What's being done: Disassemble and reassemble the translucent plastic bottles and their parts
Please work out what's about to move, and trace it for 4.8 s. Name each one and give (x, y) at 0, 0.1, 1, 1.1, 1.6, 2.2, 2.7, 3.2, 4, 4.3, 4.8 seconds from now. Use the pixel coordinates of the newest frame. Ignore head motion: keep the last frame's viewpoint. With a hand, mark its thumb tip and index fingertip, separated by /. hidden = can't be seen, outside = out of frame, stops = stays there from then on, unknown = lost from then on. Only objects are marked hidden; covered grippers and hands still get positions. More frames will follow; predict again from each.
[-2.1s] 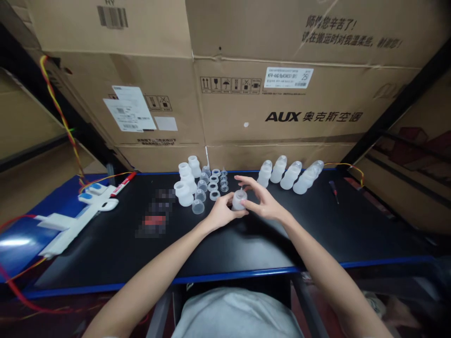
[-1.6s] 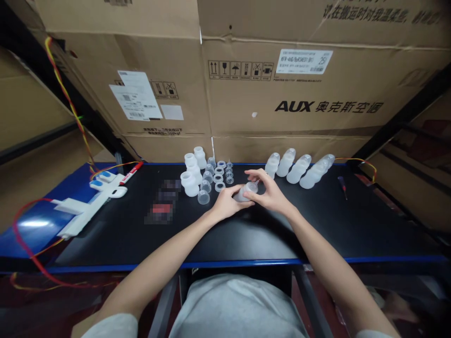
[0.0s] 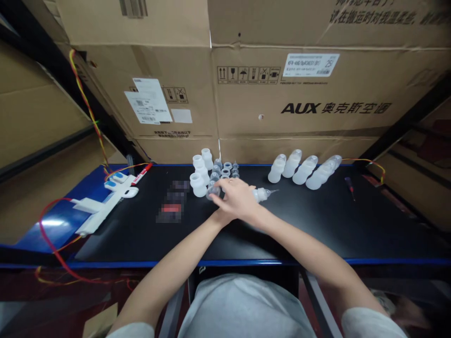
translucent plastic bottle: hidden (247, 190) (246, 195) (245, 198) (259, 200) (276, 179) (284, 179) stops
clear plastic dome cap: (213, 192) (236, 180) (257, 187) (255, 186) (262, 180) (282, 163) (285, 165) stops
translucent screw ring: (228, 188) (228, 188) (228, 188) (228, 188) (228, 188) (228, 188) (228, 188) (228, 188) (243, 182) (245, 185) (248, 190)
clear bottle nipple: (238, 181) (238, 181) (238, 181) (238, 181) (238, 181) (238, 181) (238, 181) (238, 181) (249, 179) (249, 184) (251, 188)
right hand: (213, 196)/(212, 189) (233, 184)/(232, 177) (261, 188)/(253, 181) (260, 189)/(253, 182) (264, 180)/(259, 171) (274, 170)/(274, 164) (280, 167)/(281, 163) (254, 185)/(251, 180) (248, 183)/(245, 179) (250, 184)/(251, 183) (246, 187)/(249, 179)

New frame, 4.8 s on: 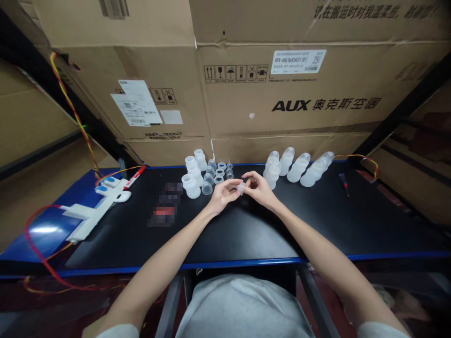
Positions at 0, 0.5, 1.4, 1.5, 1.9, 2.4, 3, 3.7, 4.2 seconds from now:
translucent plastic bottle: (191, 186) (191, 186) (191, 186) (191, 186) (183, 187) (217, 185) (227, 193) stops
clear bottle nipple: (243, 187) (246, 188) (240, 185) (240, 185) (240, 184) (247, 177) (244, 186) (245, 186) (241, 181)
left hand: (241, 193)/(241, 182) (246, 197)/(243, 183) (191, 182)/(182, 174) (188, 184)/(180, 182) (188, 184)/(181, 177) (226, 190)/(220, 172) (237, 195)/(236, 184) (238, 198)/(232, 187) (238, 196)/(231, 187)
right hand: (239, 186)/(242, 179) (238, 187)/(238, 181) (236, 195)/(234, 179) (235, 195)/(234, 178) (235, 194)/(233, 181) (240, 185)/(233, 181) (236, 191)/(234, 191) (235, 191)/(241, 169) (241, 190)/(240, 169)

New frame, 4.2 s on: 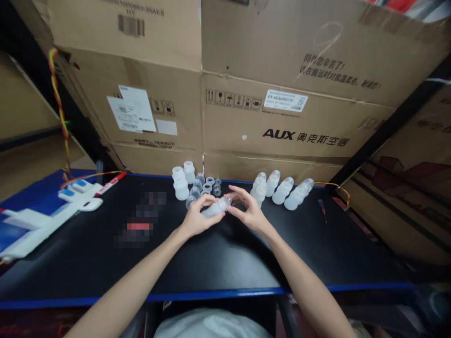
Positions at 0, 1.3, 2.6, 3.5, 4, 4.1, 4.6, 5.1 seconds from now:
translucent plastic bottle: (214, 209) (228, 216) (225, 210) (227, 207) (229, 207) (230, 207) (235, 221) (226, 206)
clear plastic dome cap: (191, 201) (191, 201) (191, 201) (204, 193) (210, 199) (212, 200) (214, 203) (225, 190)
translucent screw ring: (223, 204) (234, 212) (232, 202) (219, 201) (218, 200) (219, 201) (221, 208) (225, 195)
clear bottle nipple: (229, 200) hidden (234, 200) (215, 197) (213, 198) (214, 199) (215, 203) (225, 190)
left hand: (224, 214)/(218, 204) (229, 222)/(233, 216) (231, 218)/(226, 202) (206, 191)/(202, 186) (214, 202)/(210, 194) (214, 202)/(211, 195) (211, 206)/(216, 194) (217, 201)/(218, 198)
right hand: (227, 209)/(229, 186) (232, 203)/(229, 203) (227, 203)/(229, 198) (219, 215)/(223, 197) (219, 215)/(227, 199) (220, 216)/(226, 201) (228, 201)/(218, 219) (220, 209)/(225, 199)

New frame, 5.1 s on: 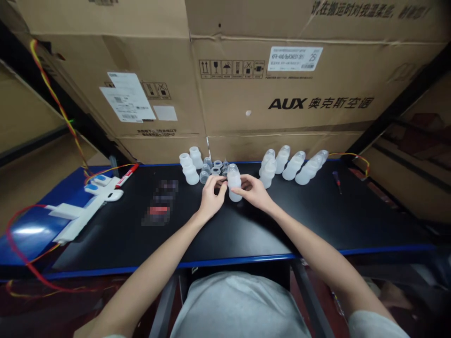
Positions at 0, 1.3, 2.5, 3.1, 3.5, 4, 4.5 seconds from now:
translucent plastic bottle: (235, 187) (279, 177) stops
translucent plastic bottle: (190, 173) (190, 173) (190, 173) (190, 173) (190, 173) (202, 169) (225, 187)
clear plastic dome cap: (233, 171) (285, 164) stops
translucent screw ring: (233, 177) (283, 168) stops
translucent screw ring: hidden (230, 186) (235, 180) (231, 192) (240, 179) stops
clear bottle nipple: hidden hidden (237, 181) (234, 192) (243, 178) stops
left hand: (226, 183)/(226, 180) (232, 190)/(232, 177) (233, 182)/(229, 176) (237, 188)/(236, 188) (222, 179)/(222, 171) (209, 171)/(204, 162) (234, 191)/(234, 181)
right hand: (230, 190)/(233, 180) (278, 179)/(282, 171) (238, 181)/(236, 175) (232, 199)/(229, 192) (237, 184)/(238, 177) (237, 185)/(238, 176) (239, 189)/(237, 175)

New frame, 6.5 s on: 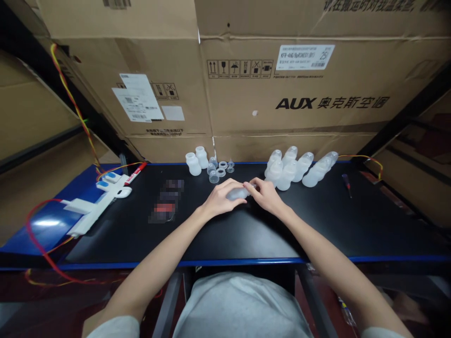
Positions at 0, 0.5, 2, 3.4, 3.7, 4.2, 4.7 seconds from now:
translucent plastic bottle: (236, 194) (240, 194) (244, 189) (243, 183) (243, 183) (242, 177) (245, 175)
clear plastic dome cap: (214, 177) (214, 177) (232, 179) (232, 175) (246, 176) (243, 165) (246, 163)
translucent screw ring: (247, 191) (249, 186) (235, 182) (235, 178) (245, 180) (243, 170) (246, 168)
clear bottle nipple: (249, 188) (251, 183) (230, 179) (232, 175) (245, 175) (243, 165) hidden
left hand: (247, 201)/(246, 188) (249, 198)/(243, 181) (231, 182)/(230, 174) (233, 183)/(234, 172) (234, 181)/(235, 171) (234, 187)/(234, 178) (233, 178)/(237, 168)
right hand: (244, 184)/(248, 190) (242, 187)/(243, 180) (239, 196)/(240, 181) (241, 186)/(243, 176) (242, 188)/(244, 175) (244, 184)/(249, 179) (240, 193)/(237, 181)

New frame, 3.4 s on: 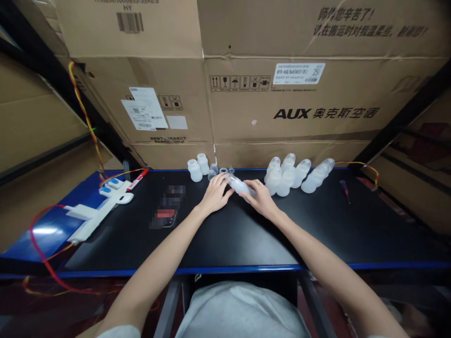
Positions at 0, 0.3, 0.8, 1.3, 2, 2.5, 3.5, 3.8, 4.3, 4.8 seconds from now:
translucent plastic bottle: (242, 189) (243, 189) (242, 182) (245, 179) (255, 174) stops
clear plastic dome cap: (232, 180) (245, 181) (243, 171) (246, 169) (257, 164) stops
translucent screw ring: (235, 183) (244, 185) (243, 176) (246, 174) (256, 168) stops
translucent screw ring: hidden hidden hidden hidden (223, 181) (237, 189) (244, 195) (246, 199) (239, 191) (241, 192)
clear bottle nipple: (232, 180) (245, 180) (243, 171) hidden hidden hidden hidden hidden hidden hidden
clear bottle nipple: hidden hidden hidden hidden (239, 189) (240, 191) (246, 194) (248, 198) (241, 191) (242, 196)
left hand: (233, 189)/(233, 178) (234, 186)/(235, 176) (234, 193)/(234, 183) (233, 184)/(237, 174) (237, 187)/(238, 183) (237, 187)/(236, 180) (243, 199)/(246, 189) (246, 208)/(247, 196) (239, 197)/(238, 179) (201, 169)/(185, 160)
right hand: (241, 191)/(242, 182) (241, 194)/(244, 181) (244, 189)/(248, 184) (240, 199)/(237, 187) (243, 197)/(242, 181) (246, 194)/(237, 194) (243, 193)/(243, 186) (242, 197)/(242, 192) (240, 198)/(238, 187) (240, 199)/(243, 189)

